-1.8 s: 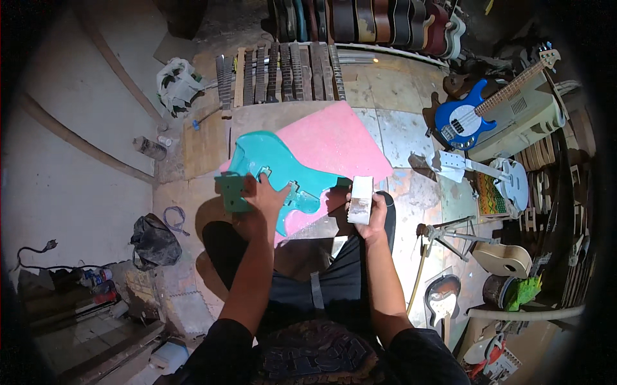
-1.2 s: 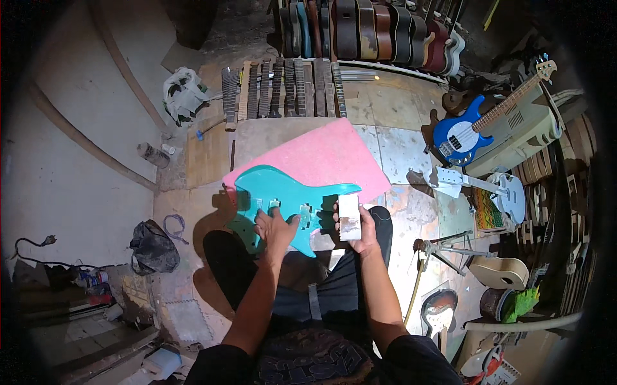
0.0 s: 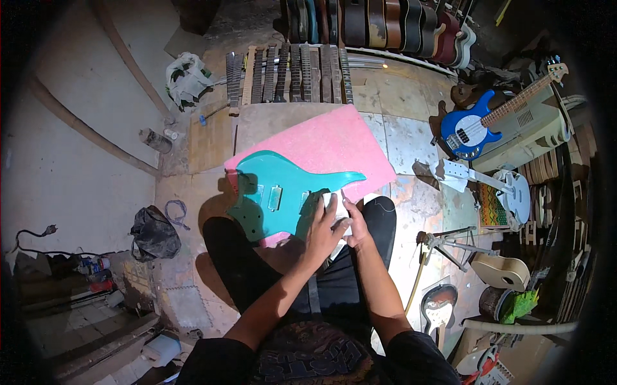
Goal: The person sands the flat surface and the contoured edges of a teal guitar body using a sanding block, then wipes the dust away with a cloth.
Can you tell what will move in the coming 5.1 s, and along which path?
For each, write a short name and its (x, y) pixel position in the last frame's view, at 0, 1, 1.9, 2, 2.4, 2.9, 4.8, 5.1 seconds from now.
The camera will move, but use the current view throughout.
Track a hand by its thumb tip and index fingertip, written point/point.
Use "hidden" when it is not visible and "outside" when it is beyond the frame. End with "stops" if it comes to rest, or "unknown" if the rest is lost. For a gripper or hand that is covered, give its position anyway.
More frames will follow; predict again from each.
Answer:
sanding block: (340, 214) (342, 212) (334, 219) (331, 217) (301, 212) (289, 197) stops
white and brown sandpaper sheet: (337, 208) (339, 206) (329, 215) (323, 208) (293, 197) (317, 206) (359, 170) (332, 208)
left hand: (348, 222)/(333, 195) (346, 222)/(331, 193) (324, 204)/(318, 199) (311, 198)/(307, 196) (283, 192)/(283, 187) (308, 212)/(314, 206) (293, 210)/(291, 202) (317, 221)/(316, 196)
right hand: (345, 201)/(336, 193) (349, 198)/(334, 197) (339, 202)/(327, 201) (335, 203)/(323, 202) (307, 201)/(312, 192) (331, 194)/(326, 210) (369, 176)/(368, 184) (347, 209)/(352, 214)

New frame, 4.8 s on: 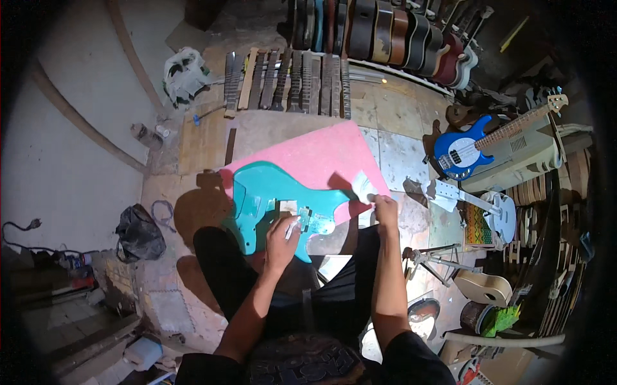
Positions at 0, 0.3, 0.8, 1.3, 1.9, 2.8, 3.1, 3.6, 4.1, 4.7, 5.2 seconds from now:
sanding block: (287, 207) (287, 207) (287, 207) (287, 207) (287, 207) (311, 255) (312, 258) (325, 257) (348, 201) (348, 202) (337, 210)
white and brown sandpaper sheet: (363, 188) (336, 226) (314, 238) (319, 255) (315, 255) (301, 236) (312, 240) (321, 244) (348, 198) (349, 200) (338, 207)
left hand: (297, 225)/(296, 216) (321, 239)/(323, 214) (305, 237)/(306, 228) (315, 257)/(321, 248) (300, 253)/(306, 242) (288, 235)/(288, 230) (306, 241)/(295, 224) (309, 245)/(304, 230) (301, 231)/(274, 188) (308, 233)/(279, 186) unknown
right hand: (372, 194)/(370, 202) (351, 227)/(355, 233) (341, 245)/(343, 239) (329, 250)/(333, 247) (335, 241)/(336, 243) (327, 237)/(305, 232) (333, 242)/(315, 233) (339, 238)/(315, 236) (349, 208)/(355, 191) (349, 213)/(350, 199) (341, 221)/(342, 207)

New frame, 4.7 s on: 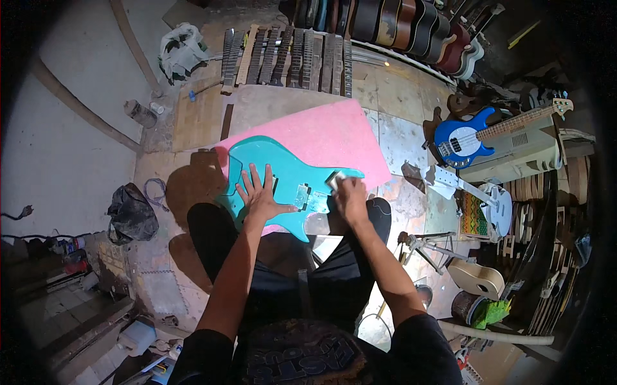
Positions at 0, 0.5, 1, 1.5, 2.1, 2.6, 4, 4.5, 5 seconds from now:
sanding block: (336, 181) (325, 189) (338, 176) (339, 180) (340, 177) (340, 179) (346, 174) (356, 170) (351, 170)
white and brown sandpaper sheet: (337, 179) (326, 186) (338, 173) (339, 177) (340, 175) (340, 177) (348, 170) (358, 167) (351, 168)
right hand: (337, 193)/(338, 178) (329, 200)/(329, 186) (338, 187)/(336, 173) (337, 189)/(338, 178) (340, 187)/(340, 175) (339, 191)/(339, 178) (345, 184)/(345, 173) (346, 179)/(351, 165) (344, 181)/(347, 168)

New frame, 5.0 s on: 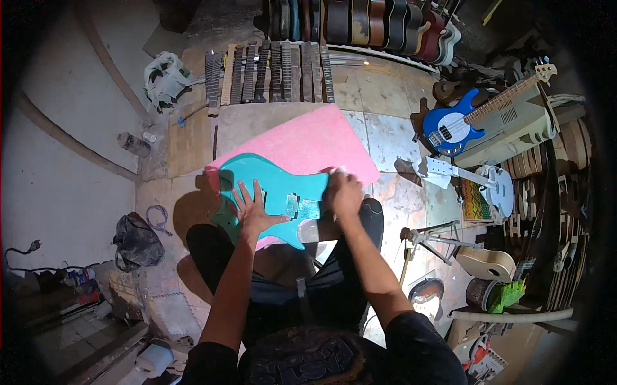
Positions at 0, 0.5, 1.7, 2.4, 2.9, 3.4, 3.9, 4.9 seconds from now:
sanding block: (338, 174) (327, 178) (340, 171) (347, 175) (320, 172) (334, 166) (340, 162) (333, 161)
white and brown sandpaper sheet: (339, 172) (328, 176) (341, 169) (347, 173) (321, 170) (335, 164) (341, 160) (334, 159)
right hand: (334, 187)/(335, 173) (324, 192)/(326, 177) (335, 186)/(341, 169) (348, 184)/(356, 168) (319, 187)/(319, 169) (327, 180)/(330, 163) (335, 172)/(337, 157) (327, 176)/(330, 158)

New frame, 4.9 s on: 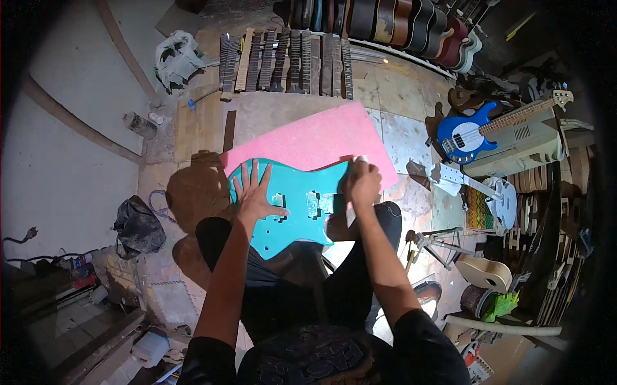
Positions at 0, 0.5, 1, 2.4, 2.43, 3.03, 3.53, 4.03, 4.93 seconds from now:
sanding block: (359, 162) (355, 161) (348, 163) (353, 163) (346, 166) (297, 219) (295, 211) (296, 199) (296, 210)
white and brown sandpaper sheet: (360, 160) (356, 159) (349, 161) (354, 161) (347, 164) (298, 217) (296, 210) (296, 198) (296, 209)
right hand: (351, 176)/(356, 159) (345, 174)/(349, 155) (342, 177)/(346, 159) (344, 181)/(346, 160) (337, 185)/(338, 164) (306, 225)/(296, 213) (306, 223)/(295, 210) (305, 215)/(294, 200) (305, 222)/(295, 209)

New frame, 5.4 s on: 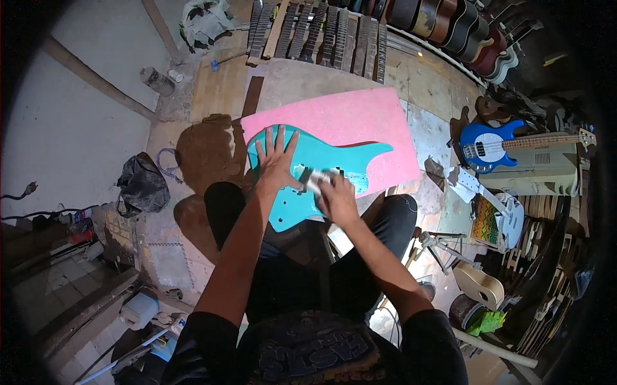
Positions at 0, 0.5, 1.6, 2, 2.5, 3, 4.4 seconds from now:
sanding block: (317, 181) (325, 168) (330, 169) (333, 153) (326, 153) (322, 157) (322, 169)
white and brown sandpaper sheet: (318, 180) (326, 167) (331, 167) (334, 151) (328, 151) (323, 155) (323, 167)
right hand: (323, 198)/(318, 180) (327, 185)/(325, 167) (331, 185)/(329, 168) (334, 172)/(332, 154) (327, 172)/(324, 153) (324, 179)/(318, 161) (324, 190)/(321, 173)

